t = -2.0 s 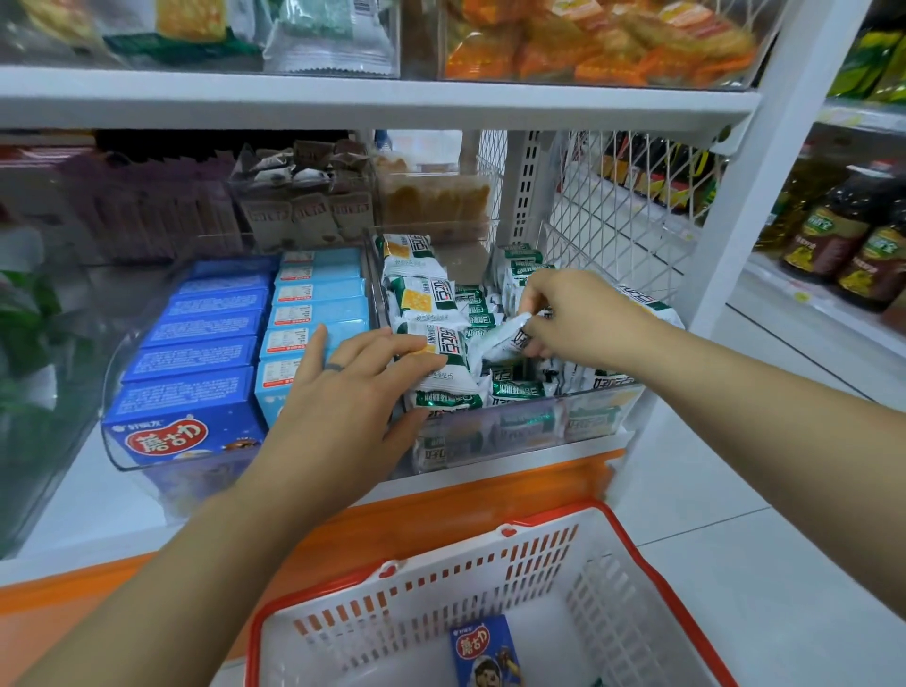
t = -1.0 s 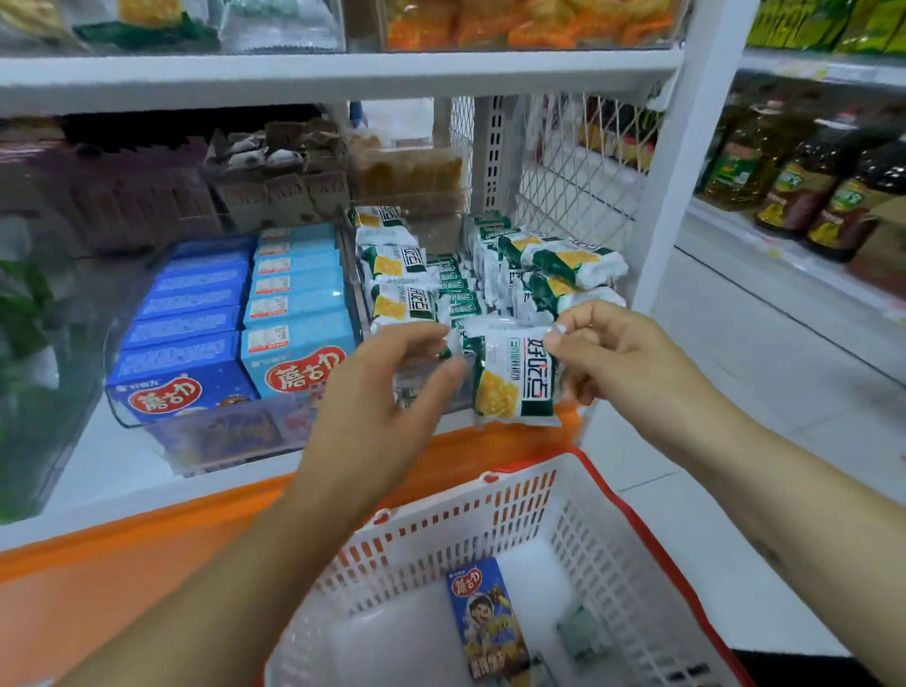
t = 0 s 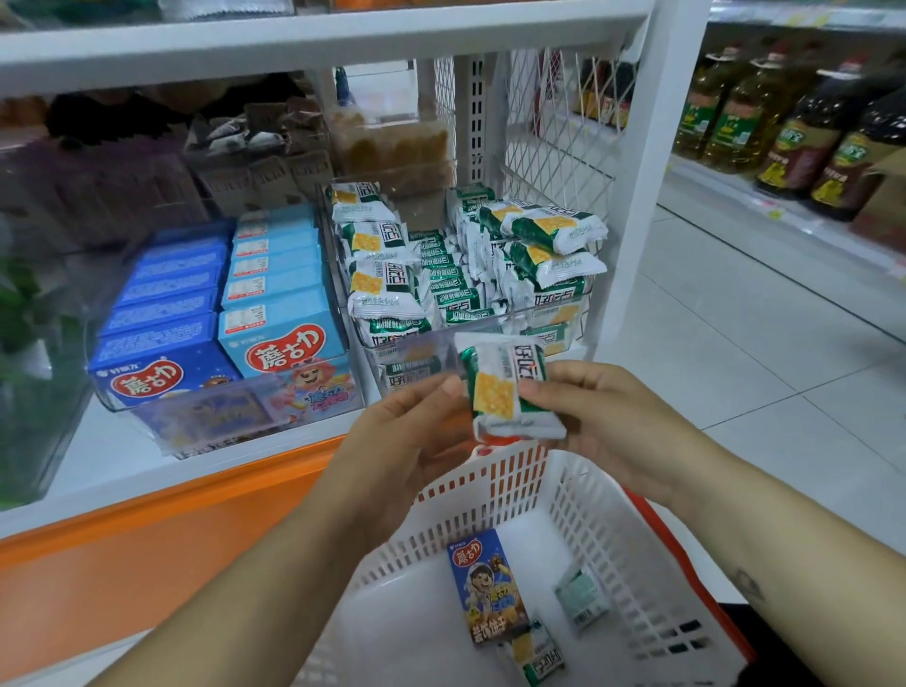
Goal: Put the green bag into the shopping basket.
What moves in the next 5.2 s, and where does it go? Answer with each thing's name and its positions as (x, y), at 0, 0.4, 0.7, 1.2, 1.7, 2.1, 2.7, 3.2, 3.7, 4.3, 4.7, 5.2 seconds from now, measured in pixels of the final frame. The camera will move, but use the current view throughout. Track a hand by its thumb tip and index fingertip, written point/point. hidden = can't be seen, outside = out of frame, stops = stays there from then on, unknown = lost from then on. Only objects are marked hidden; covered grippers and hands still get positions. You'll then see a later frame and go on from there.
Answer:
green and white cracker packet: (508, 385) (520, 376) (518, 379) (456, 407) (476, 403) (494, 403) (492, 381) (365, 222) (372, 243) stops
green and white cracker packet: hidden hidden hidden hidden hidden hidden hidden hidden hidden hidden (444, 289) (465, 266)
left hand: (466, 392)/(482, 388) (480, 411)/(481, 396) (472, 419)/(482, 404) (457, 400)/(472, 404) (467, 406)/(480, 377) (461, 390)/(488, 400) (443, 359)/(484, 388) (351, 277)/(351, 238) (364, 307)/(358, 249) (368, 321)/(360, 280) (364, 322)/(358, 278) (440, 321)/(413, 268)
right hand: (516, 390)/(499, 390) (530, 378)/(510, 381) (532, 374)/(504, 381) (500, 400)/(480, 369) (520, 382)/(515, 397) (524, 384)/(514, 396) (495, 406)/(477, 360) (370, 199)/(389, 195) (441, 249)/(438, 253) (432, 297)/(437, 291) (459, 257)/(455, 264) (488, 255)/(492, 253)

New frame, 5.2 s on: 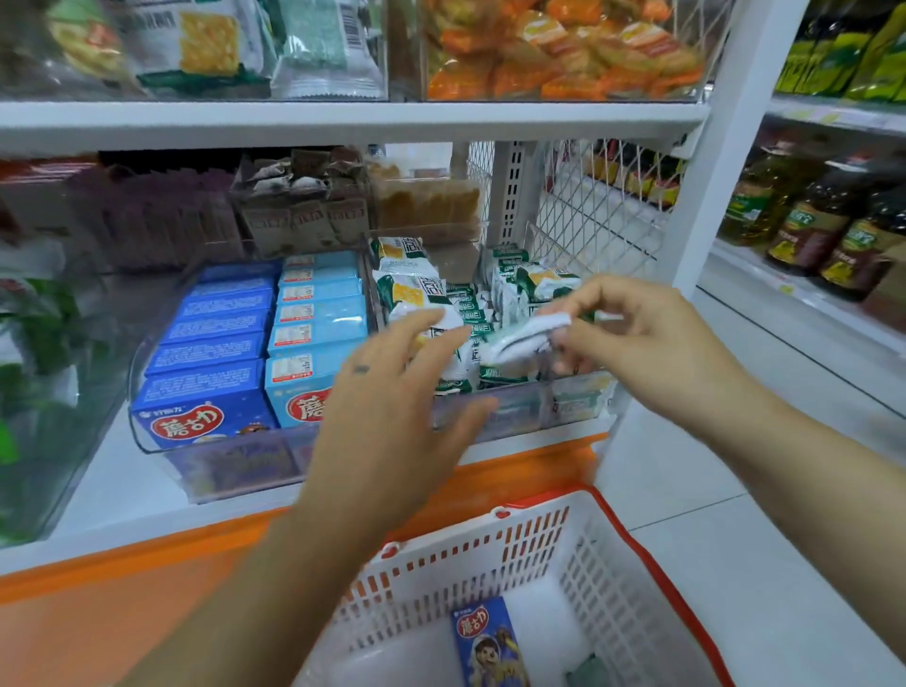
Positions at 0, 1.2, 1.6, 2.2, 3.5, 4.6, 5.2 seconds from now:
green and white cracker packet: (524, 340) (542, 451) (546, 455) (518, 486) (577, 373) (495, 358) (489, 347)
left hand: (496, 393)/(467, 334) (522, 492)/(518, 461) (500, 509)/(511, 452) (492, 438)/(510, 460) (611, 401)/(602, 360) (488, 361)/(478, 330) (490, 326)/(504, 331)
right hand: (547, 331)/(554, 331) (564, 461)/(526, 464) (570, 461)/(533, 461) (524, 503)/(515, 474) (593, 375)/(580, 350) (604, 350)/(605, 281) (600, 346)/(603, 279)

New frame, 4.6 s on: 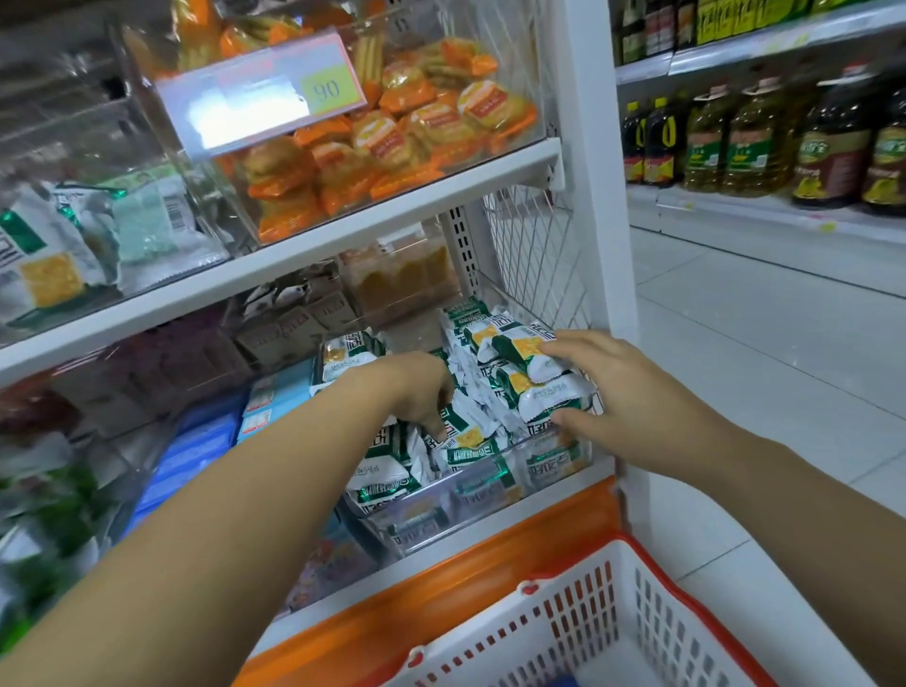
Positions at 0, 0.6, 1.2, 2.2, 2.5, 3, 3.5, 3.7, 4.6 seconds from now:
green and white cracker packet: hidden hidden hidden (432, 356) (440, 337) (546, 426) (576, 388) (590, 371) (570, 395)
left hand: (450, 438)/(440, 403) (447, 398)/(463, 399) (475, 417)/(461, 399) (408, 337)/(404, 340) (406, 307)/(404, 317) (529, 390)/(519, 378) (515, 358)/(506, 327) (560, 415)/(544, 410) (477, 362)/(523, 386)
right hand: (546, 408)/(528, 333) (540, 404)/(526, 330) (541, 400)/(527, 330) (543, 409)/(529, 324) (518, 374)/(532, 287) (551, 383)/(551, 364) (576, 373)/(603, 340) (597, 350)/(620, 334) (567, 422)/(575, 399)

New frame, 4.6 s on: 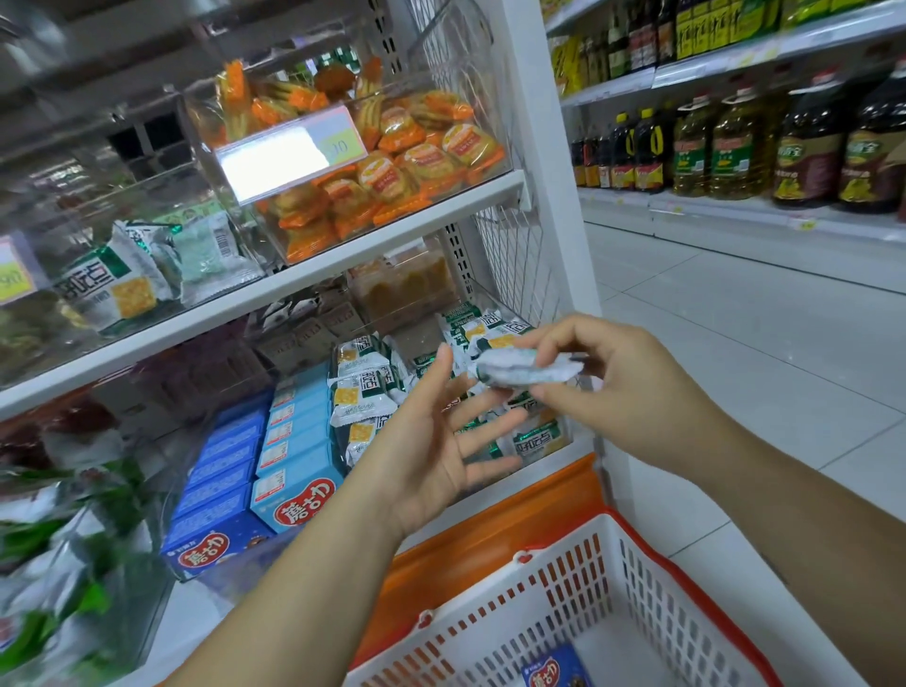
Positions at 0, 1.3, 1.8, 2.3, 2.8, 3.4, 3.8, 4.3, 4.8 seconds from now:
green and white cracker packet: (527, 368) (515, 388) (506, 402) (412, 340) (430, 376) hidden hidden hidden hidden
left hand: (457, 347)/(498, 368) (488, 382)/(478, 348) (497, 422)/(502, 362) (409, 329)/(403, 340) (442, 355)/(405, 361) (465, 403)/(461, 385) (444, 362)/(445, 356) (444, 403)/(438, 389) (426, 351)/(432, 349)
right hand: (527, 389)/(529, 371) (531, 390)/(519, 346) (517, 381)/(489, 407) (506, 352)/(498, 312) (500, 370)/(484, 326) stops

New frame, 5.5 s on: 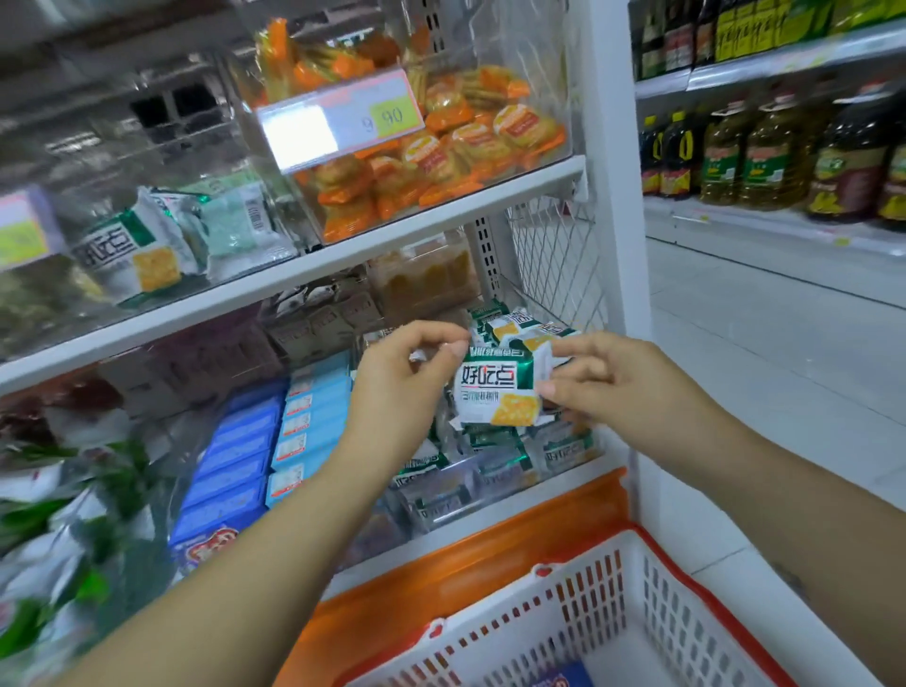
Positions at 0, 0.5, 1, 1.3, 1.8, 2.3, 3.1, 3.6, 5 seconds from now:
green and white cracker packet: (500, 385) (555, 477) (562, 478) (561, 484) (557, 470) (554, 470) (568, 467) (536, 442) hidden
left hand: (461, 337)/(472, 339) (516, 470)/(530, 469) (507, 464)/(504, 473) (504, 479)/(508, 487) (486, 458)/(515, 464) (504, 472)/(491, 438) (503, 440)/(516, 436) (539, 441)/(556, 410) (464, 400)/(475, 392)
right hand: (531, 384)/(536, 355) (591, 469)/(604, 478) (607, 466)/(610, 473) (599, 464)/(606, 473) (599, 454)/(599, 449) (602, 451)/(614, 422) (579, 470)/(570, 442) (515, 415)/(518, 383) (528, 377)/(512, 337)

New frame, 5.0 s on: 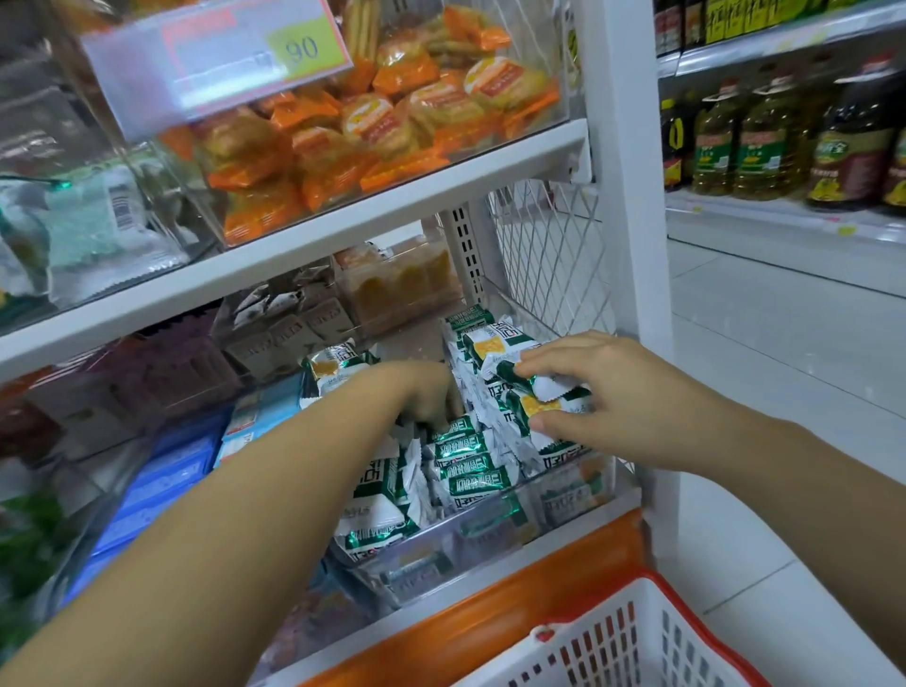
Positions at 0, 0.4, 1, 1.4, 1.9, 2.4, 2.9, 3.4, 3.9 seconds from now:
green and white cracker packet: hidden hidden hidden hidden (460, 396) (510, 446) (572, 477) (576, 492) (565, 491)
left hand: (444, 431)/(458, 419) (448, 413)/(447, 392) (446, 409)/(441, 401) (433, 386)/(436, 388) (423, 361)/(442, 363) (476, 396)/(478, 400) (520, 495)/(514, 490) (501, 504)/(508, 492) (472, 523)/(485, 516)
right hand: (520, 414)/(499, 359) (519, 411)/(497, 357) (522, 410)/(497, 356) (523, 410)/(498, 357) (513, 413)/(490, 340) (505, 446)/(502, 396) (635, 482)/(630, 490) (649, 485)/(653, 507) (650, 494)/(636, 495)

